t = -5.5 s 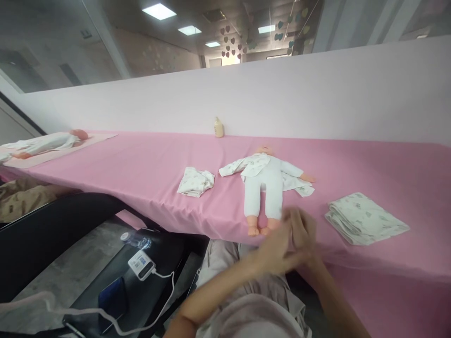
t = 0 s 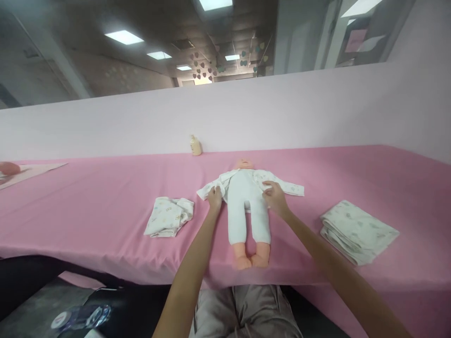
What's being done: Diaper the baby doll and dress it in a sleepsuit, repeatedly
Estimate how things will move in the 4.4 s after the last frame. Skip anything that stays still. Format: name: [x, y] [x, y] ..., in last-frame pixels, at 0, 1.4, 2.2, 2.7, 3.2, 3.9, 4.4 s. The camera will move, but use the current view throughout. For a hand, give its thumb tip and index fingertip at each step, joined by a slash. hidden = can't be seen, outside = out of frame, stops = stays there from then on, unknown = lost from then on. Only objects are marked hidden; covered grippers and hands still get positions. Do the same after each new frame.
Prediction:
white patterned baby pants: [358, 232] [357, 224] [298, 249] [300, 288] [276, 240] [256, 237] [257, 233]
left hand: [217, 187]/[222, 187] [216, 194]/[216, 189] [313, 285]/[309, 245] [310, 294]/[281, 227] [257, 208]/[254, 195] [243, 202]/[243, 195] [238, 191]/[236, 198]
right hand: [266, 193]/[263, 183] [340, 236]/[340, 226] [324, 229]/[310, 233] [313, 269]/[321, 249] unknown

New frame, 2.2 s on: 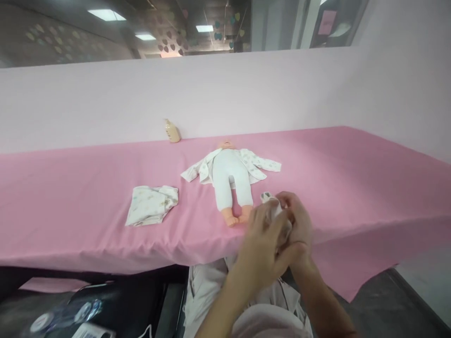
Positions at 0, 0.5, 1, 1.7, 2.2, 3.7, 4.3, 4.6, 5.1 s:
white patterned baby pants: [276, 212] [279, 240] [258, 209] [242, 213] [242, 209] [243, 206] [246, 206] [243, 203] [247, 205]
left hand: [287, 236]/[284, 207] [286, 246]/[262, 198] [240, 184]/[238, 173] [228, 183]/[227, 177] [222, 173]/[221, 181] [222, 178]/[221, 171] [227, 176]/[226, 176] [222, 173]/[217, 169] [226, 179]/[224, 175]
right hand: [296, 193]/[286, 198] [286, 220]/[293, 206] unknown

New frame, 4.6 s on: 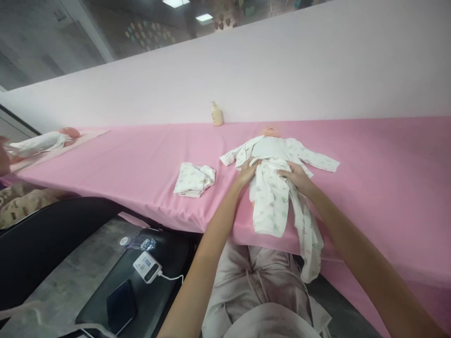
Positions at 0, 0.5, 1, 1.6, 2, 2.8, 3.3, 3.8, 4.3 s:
white patterned baby pants: [278, 198] [284, 202] [282, 198] [277, 193] [282, 192] [278, 189] [277, 188] stops
left hand: [261, 161]/[255, 156] [265, 168]/[263, 164] [268, 167]/[265, 168] [263, 165]/[260, 158] [266, 172]/[265, 164] [263, 175]/[264, 164] [264, 174]/[263, 165] [260, 169]/[261, 160] unknown
right hand: [276, 172]/[275, 166] [279, 164]/[276, 160] [279, 163]/[276, 160] [275, 170]/[274, 158] [275, 171]/[275, 160] [275, 168]/[273, 161] [278, 167]/[275, 158] [272, 176]/[269, 162] [277, 185]/[267, 166]

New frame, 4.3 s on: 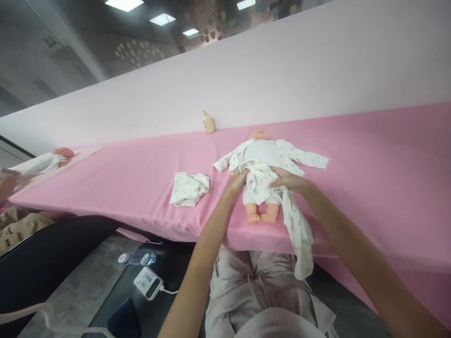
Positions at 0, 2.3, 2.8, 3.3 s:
white patterned baby pants: [268, 186] [264, 179] stops
right hand: [268, 187]/[258, 168] [256, 175]/[241, 165] [256, 170]/[248, 164] [243, 158]/[238, 149]

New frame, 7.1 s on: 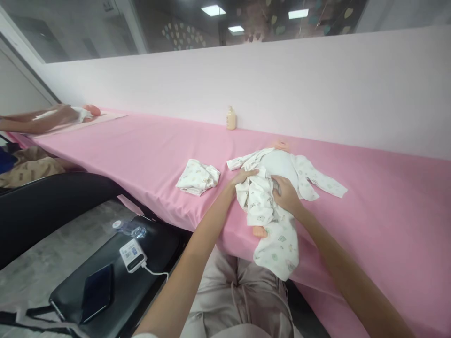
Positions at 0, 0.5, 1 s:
left hand: [262, 172]/[262, 167] [261, 170]/[262, 168] [284, 174]/[272, 172]
right hand: [274, 190]/[268, 177] [275, 187]/[274, 176] [281, 183]/[281, 174]

